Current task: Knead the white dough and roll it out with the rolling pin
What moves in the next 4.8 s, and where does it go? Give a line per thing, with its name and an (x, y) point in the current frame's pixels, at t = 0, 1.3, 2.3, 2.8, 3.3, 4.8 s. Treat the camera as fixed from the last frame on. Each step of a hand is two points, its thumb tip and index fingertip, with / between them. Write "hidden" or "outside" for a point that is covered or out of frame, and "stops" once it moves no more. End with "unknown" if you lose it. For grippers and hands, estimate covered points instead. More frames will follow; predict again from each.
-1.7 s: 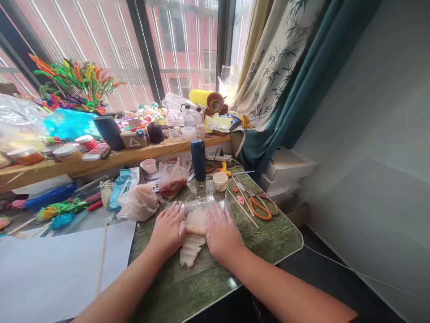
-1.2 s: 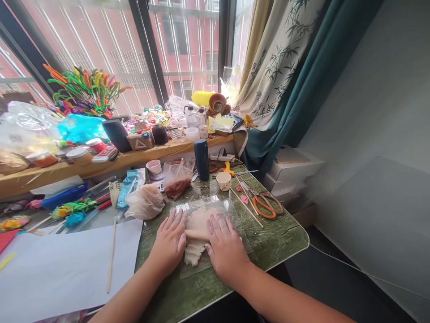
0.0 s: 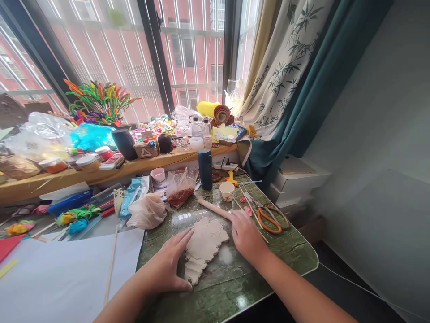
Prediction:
white dough: (204, 244) (197, 248) (199, 241) (198, 240) stops
left hand: (186, 292)/(193, 230) (188, 283)/(192, 252) (188, 278)/(194, 249) (188, 260)/(195, 239) (193, 248)/(200, 229) (186, 227)/(191, 224)
right hand: (235, 227)/(226, 216) (201, 231)/(205, 219) (189, 280)/(191, 241) (195, 272)/(193, 237) (205, 247)/(198, 234) (187, 221)/(189, 218)

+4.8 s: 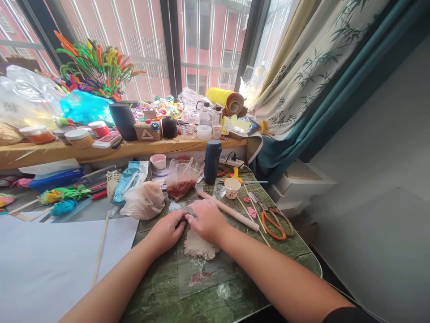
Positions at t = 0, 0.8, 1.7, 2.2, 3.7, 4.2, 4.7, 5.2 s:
white dough: (200, 240) (204, 236) (205, 237) (208, 238) (202, 245) (203, 245) (198, 249) (194, 248)
left hand: (186, 223)/(191, 219) (203, 229)/(196, 217) (203, 229)/(198, 222) (214, 210)/(211, 219) (204, 213)/(204, 220) (203, 213)/(204, 218) (192, 204)/(197, 207) (182, 200)/(190, 203)
right hand: (188, 216)/(190, 212) (216, 228)/(212, 215) (217, 230)/(214, 213) (222, 223)/(217, 212) (209, 245)/(207, 231) (212, 225)/(209, 210) (195, 234)/(197, 207) (186, 233)/(191, 235)

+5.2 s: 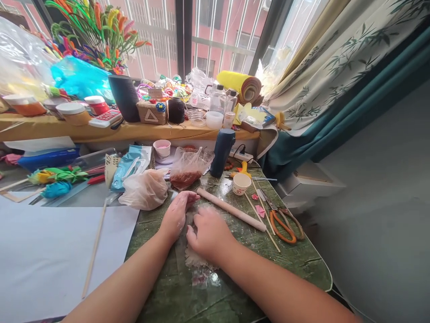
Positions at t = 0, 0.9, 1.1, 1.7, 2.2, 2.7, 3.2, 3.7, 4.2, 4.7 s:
white dough: (198, 244) (200, 243) (199, 246) (207, 243) (216, 248) (220, 253) (219, 251) (216, 234) (214, 232) (219, 230)
clear plastic sheet: (205, 253) (206, 251) (206, 254) (210, 257) (215, 260) (211, 263) (213, 262) (210, 242) (207, 242) (212, 244)
left hand: (187, 192)/(196, 196) (190, 193)/(198, 198) (191, 194)/(199, 199) (206, 209)/(210, 210) (214, 270)/(227, 222) (212, 287)/(230, 225) (211, 280)/(225, 223) (207, 257)/(216, 214) (195, 208)/(200, 206) (213, 213)/(210, 209)
right hand: (189, 228)/(195, 230) (191, 232)/(196, 232) (189, 233)/(196, 233) (217, 212)/(213, 211) (238, 253)/(232, 233) (235, 251)/(229, 233) (253, 241)/(243, 232) (246, 240)/(238, 227) (231, 257)/(228, 220) unknown

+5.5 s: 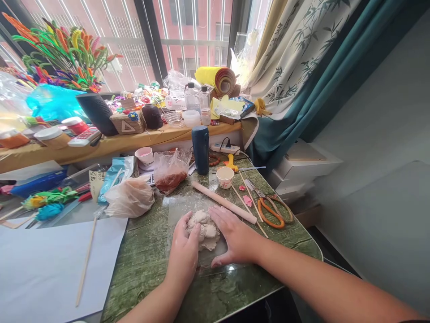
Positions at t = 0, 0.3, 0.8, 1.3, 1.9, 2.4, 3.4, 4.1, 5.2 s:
white dough: (204, 230) (207, 230) (205, 238) (207, 237) (205, 237) (207, 237) (204, 237) (203, 237) (199, 242)
left hand: (196, 223)/(191, 213) (201, 228)/(194, 216) (187, 283)/(200, 217) (196, 270)/(207, 215) (195, 258)/(207, 217) (194, 257)/(210, 221) (197, 250)/(196, 226) (191, 236)/(193, 219) (191, 198)/(194, 205)
right hand: (213, 267)/(209, 212) (213, 266)/(209, 213) (217, 247)/(215, 211) (214, 260)/(209, 222) (212, 251)/(208, 225) (213, 253)/(207, 217) (213, 250)/(206, 221) (216, 250)/(206, 220) (214, 253)/(199, 238)

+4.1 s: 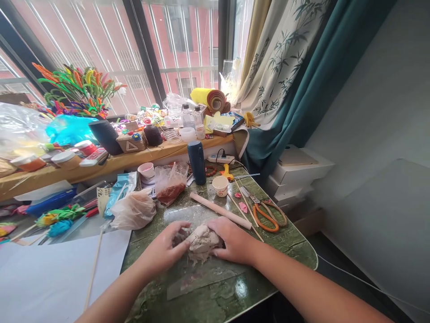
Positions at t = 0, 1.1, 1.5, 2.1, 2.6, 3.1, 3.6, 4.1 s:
white dough: (202, 242) (199, 248) (200, 252) (199, 251) (200, 225) (184, 243) (183, 233) (188, 242)
left hand: (190, 241)/(192, 226) (189, 206)/(193, 213) (190, 206)/(193, 214) (187, 205)/(193, 212) (201, 232)/(199, 203) (193, 241)/(200, 235) (174, 235)/(190, 216) unknown
right hand: (214, 255)/(205, 226) (213, 258)/(199, 244) (215, 254)/(201, 249) (200, 267)/(195, 248) (216, 204)/(194, 207) (196, 222)/(171, 225) (198, 208)/(187, 211) (190, 218)/(180, 226)

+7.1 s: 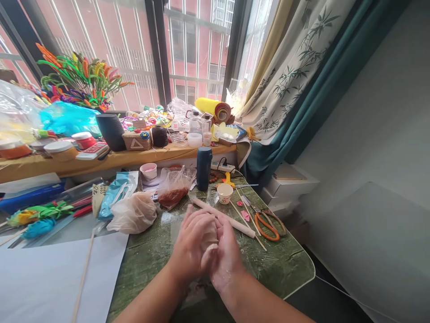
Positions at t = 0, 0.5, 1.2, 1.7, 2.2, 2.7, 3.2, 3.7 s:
white dough: (210, 238) (206, 247) (189, 218) (203, 251) (193, 232) (183, 224) (188, 224) (189, 226)
left hand: (218, 245)/(216, 220) (214, 250)/(218, 244) (178, 205)/(190, 201) (211, 249)/(219, 241) (190, 216)/(196, 229) (175, 205)/(182, 213) (180, 205)/(188, 215) (179, 205)/(189, 216)
right hand: (217, 213)/(202, 213) (212, 217)/(206, 229) (207, 216)/(199, 208) (206, 212)/(196, 220) (199, 210)/(193, 217) (198, 286)/(190, 251) (197, 283)/(200, 265) (207, 278)/(203, 266)

